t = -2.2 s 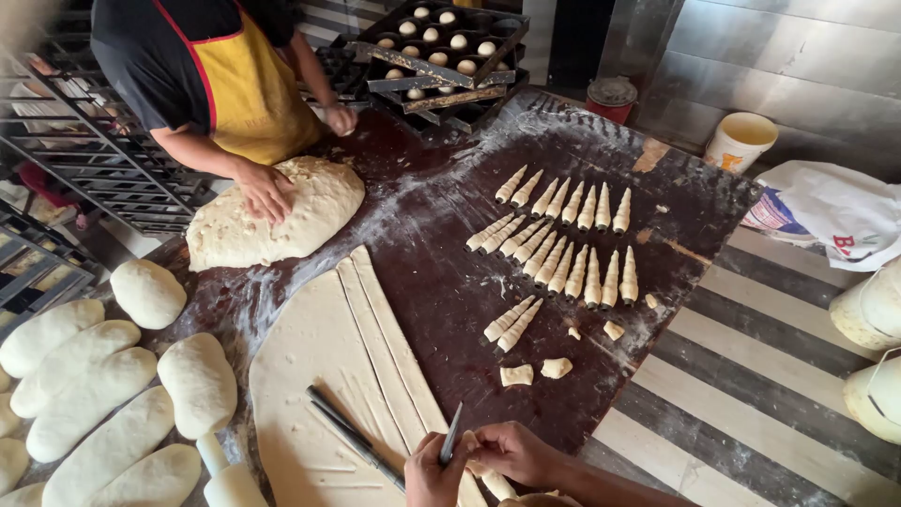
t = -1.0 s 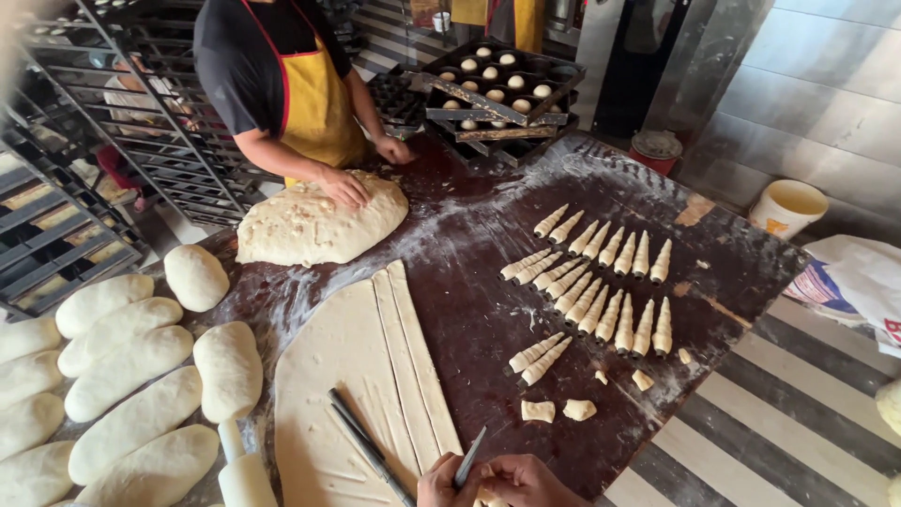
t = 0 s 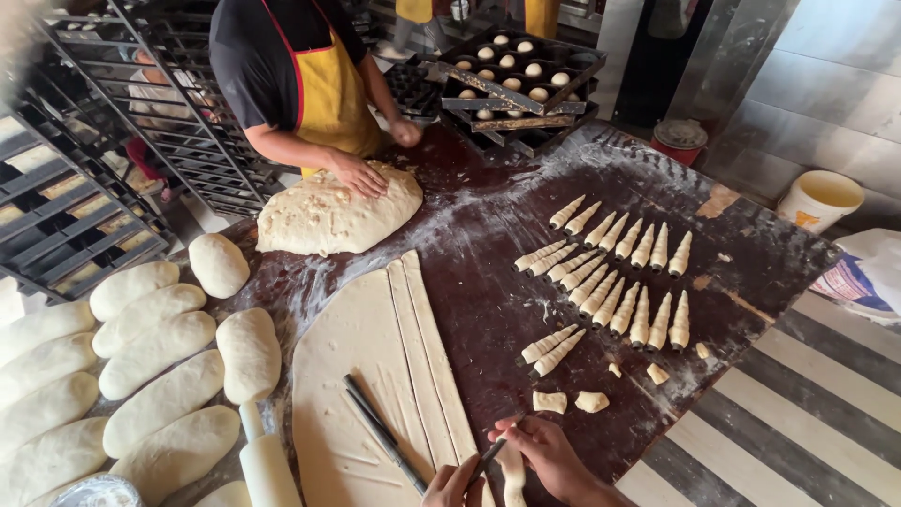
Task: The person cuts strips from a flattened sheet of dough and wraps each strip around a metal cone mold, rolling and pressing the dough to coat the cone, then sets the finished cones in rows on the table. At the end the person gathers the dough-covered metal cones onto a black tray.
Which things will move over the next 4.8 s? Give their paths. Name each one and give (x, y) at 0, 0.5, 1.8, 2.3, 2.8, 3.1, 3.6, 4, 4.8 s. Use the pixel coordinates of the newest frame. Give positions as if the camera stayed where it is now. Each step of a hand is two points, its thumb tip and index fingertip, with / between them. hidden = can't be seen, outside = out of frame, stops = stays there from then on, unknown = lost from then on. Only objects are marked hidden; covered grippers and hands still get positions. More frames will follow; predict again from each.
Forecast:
metal cone mold: (493, 451) (486, 485) (478, 477) (482, 472) (472, 473) (483, 471) (488, 462) (493, 452) (491, 460)
dough strip: (512, 472) (512, 493) (508, 487) (502, 484) (501, 488) (503, 488) (499, 476) (497, 469) (498, 449)
left hand: (479, 477)/(475, 454) outside/(479, 500) (467, 506)/(465, 484) (467, 499)/(469, 484) (463, 499)/(467, 485) (477, 498)/(481, 486) (481, 490)/(476, 487) (478, 482)/(476, 482) (467, 479)/(475, 483)
right hand: (511, 428)/(500, 429) (507, 438)/(499, 441) (503, 451)/(493, 447) (502, 434)/(492, 430) (507, 439)/(492, 436) (506, 443)/(492, 439) (499, 450)/(484, 436) (498, 448)/(482, 437) (506, 456)/(488, 440)

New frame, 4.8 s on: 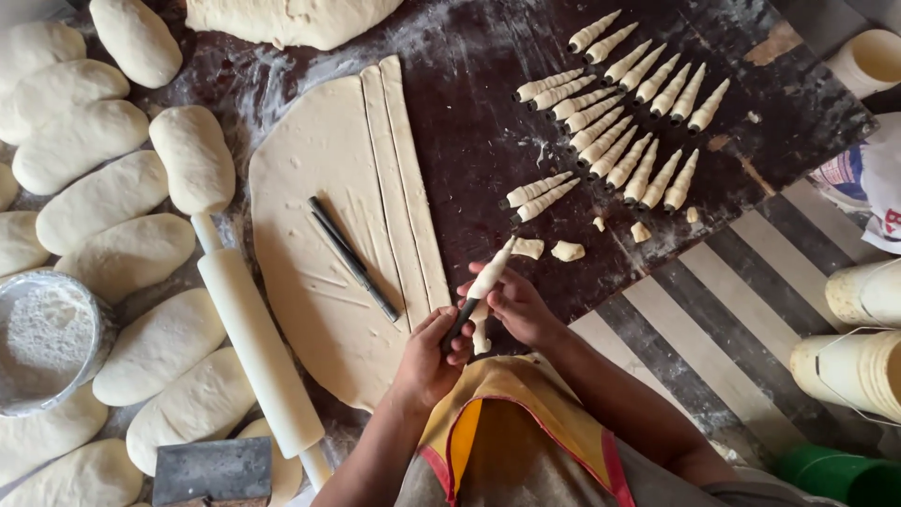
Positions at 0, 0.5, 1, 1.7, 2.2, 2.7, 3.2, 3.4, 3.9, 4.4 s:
metal cone mold: (476, 296) (481, 294) (487, 284) (494, 281) (489, 276) (481, 276) (485, 273) (488, 275) (483, 290) (461, 266)
dough strip: (484, 286) (490, 283) (492, 279) (491, 282) (487, 278) (481, 276) (485, 273) (488, 275) (481, 293) (461, 266)
left hand: (449, 310)/(457, 314) (449, 311)/(452, 310) (444, 309)/(453, 307) (448, 307)/(450, 306) (451, 310)/(448, 307) (449, 315)/(445, 312) (448, 315)/(446, 314) (451, 318)/(447, 314) (480, 314)/(459, 283) (450, 281)/(440, 269)
right hand: (492, 294)/(474, 275) (484, 294)/(470, 282) (483, 297)/(469, 280) (475, 303)/(463, 285) (471, 306)/(460, 287) (466, 314)/(458, 295) (469, 314)/(459, 296) (471, 315)/(459, 294) (461, 333)/(458, 316) (478, 322)/(472, 305)

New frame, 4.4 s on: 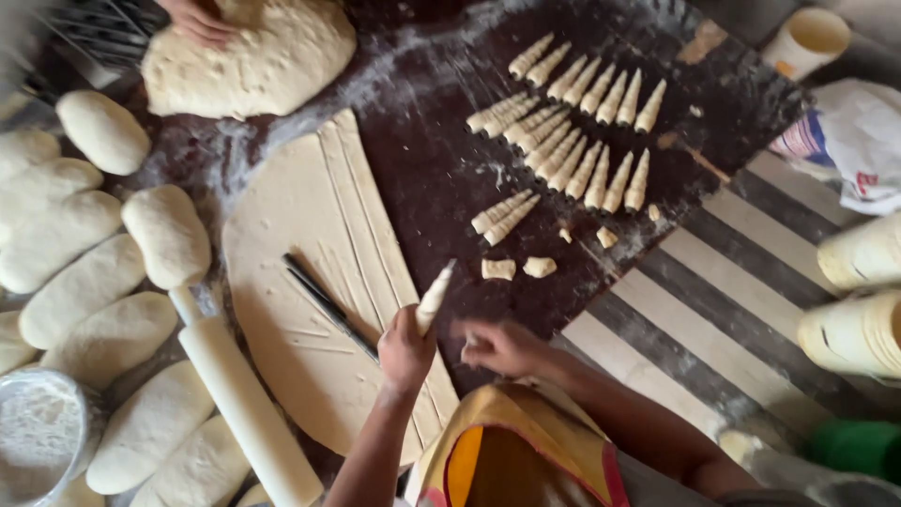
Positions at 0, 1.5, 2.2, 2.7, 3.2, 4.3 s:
metal cone mold: (434, 299) (504, 211) stops
dough strip: (434, 299) (504, 211) stops
metal cone mold: hidden hidden hidden hidden (343, 286) (339, 430)
dough strip: (386, 242) (386, 242) (386, 242) (397, 203) (373, 253) (425, 381)
stack of nested metal cones: (331, 306) (306, 278) (383, 340) (347, 311) stops
left hand: (430, 313)/(418, 303) (349, 266)/(334, 254) (320, 265)/(309, 264) unknown
right hand: (462, 350)/(455, 333) (500, 294)/(495, 293) (409, 180)/(411, 168) (376, 109)/(384, 101) (411, 317)/(400, 286) (447, 423)/(432, 407)

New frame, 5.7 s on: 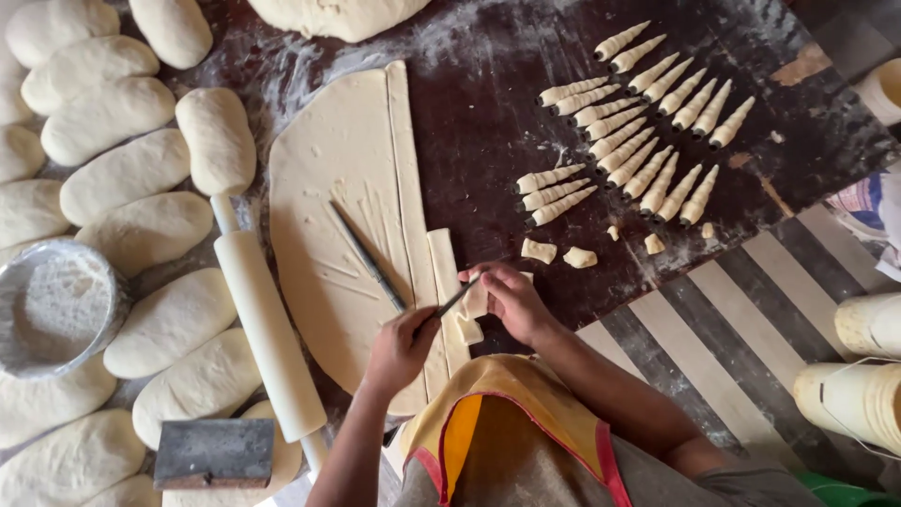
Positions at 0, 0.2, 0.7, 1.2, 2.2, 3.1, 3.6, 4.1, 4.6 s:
metal cone mold: (450, 303) (446, 305) (449, 319) (468, 292) (476, 291) (473, 301) (485, 295) stops
dough strip: (472, 303) (469, 303) (472, 297) (475, 294) (481, 295) (487, 289) stops
left hand: (435, 322)/(437, 308) (443, 325)/(439, 306) (437, 328)/(450, 323) (450, 322)/(458, 314) (451, 319)/(452, 319) (434, 310)/(444, 312) stops
right hand: (484, 278)/(472, 273) (479, 275)/(470, 269) (480, 272)/(471, 266) (490, 269)/(475, 265) (484, 283)/(470, 275) (482, 293)/(473, 279) (480, 301)/(472, 286) (475, 307)/(466, 293) (472, 309)/(461, 294)

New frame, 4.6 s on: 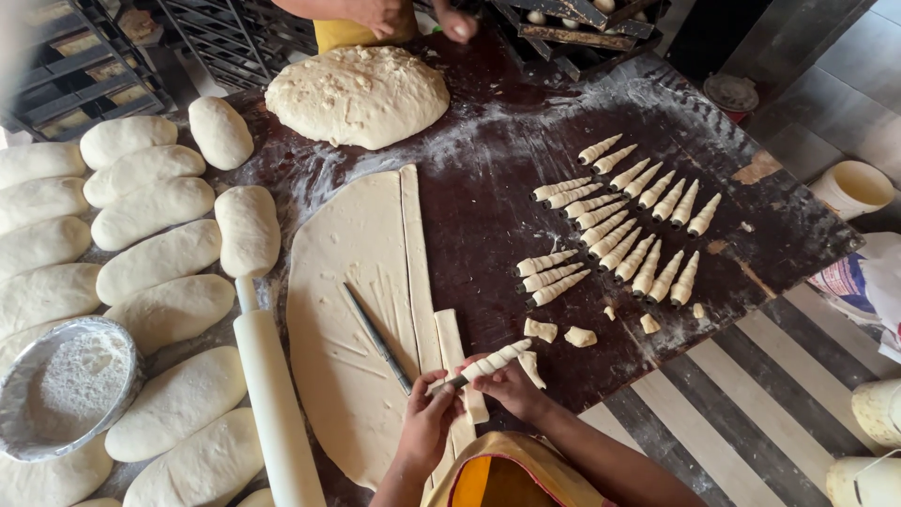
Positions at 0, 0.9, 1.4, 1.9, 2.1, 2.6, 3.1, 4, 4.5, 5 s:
metal cone mold: (481, 369) (485, 360) (480, 349) (479, 347) (477, 352) (480, 347) (475, 352) (435, 334) (506, 298) (555, 247)
dough strip: (493, 362) (486, 358) (480, 349) (479, 347) (477, 352) (480, 347) (475, 352) (435, 334) (506, 298) (555, 247)
left hand: (444, 387)/(446, 385) (444, 386)/(446, 385) (444, 387)/(449, 386) (448, 388)/(446, 383) (446, 387)/(445, 385) (445, 387)/(445, 385) (442, 387)/(441, 387) (432, 371)/(422, 363) (501, 345)/(483, 323) (536, 284)/(533, 268)
right hand: (473, 381)/(462, 366) (469, 387)/(461, 369) (467, 387)/(456, 372) (463, 388)/(455, 372) (462, 392)/(450, 371) (461, 390)/(451, 369) (461, 391)/(455, 384) (453, 419)/(445, 419) (488, 368)/(482, 361) (548, 338)/(548, 324)

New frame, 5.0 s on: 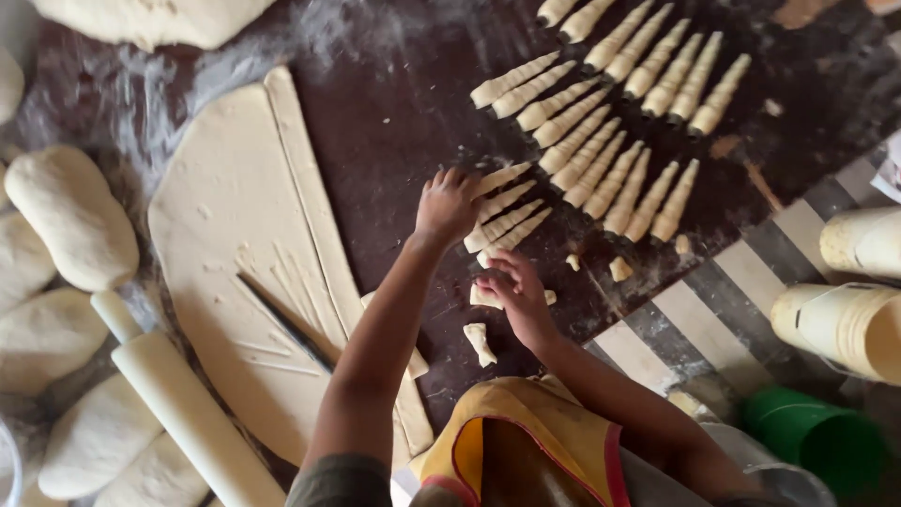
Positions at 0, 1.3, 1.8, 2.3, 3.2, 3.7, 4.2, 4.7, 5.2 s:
metal cone mold: (496, 180) (452, 276) stops
dough strip: (496, 180) (452, 276) stops
stack of nested metal cones: (287, 325) (293, 341) (271, 348) (304, 370) (274, 407) (246, 413) (121, 416) (186, 420) (186, 420)
metal cone mold: hidden hidden hidden hidden hidden (351, 389) (349, 397) (250, 390) (330, 345)
folded dough strip offcut: (411, 359) (411, 359) (411, 359) (411, 359) (411, 359) (411, 359) (411, 359) (379, 356) (390, 342)
left hand: (479, 198)/(475, 173) (300, 322)/(258, 304) (288, 330)/(246, 315) (317, 334)/(320, 336) (276, 356)/(289, 353) (296, 387)/(313, 373) (192, 372)/(210, 370) (288, 411)/(283, 395) (358, 374)/(355, 366)
right hand: (492, 279)/(494, 252) (369, 395)/(362, 379) (355, 384)/(350, 370) (344, 389)/(345, 384) (356, 415)/(355, 402) (368, 422)/(362, 393) (365, 430)/(362, 396) (396, 367)/(392, 353) (412, 333)/(422, 324)

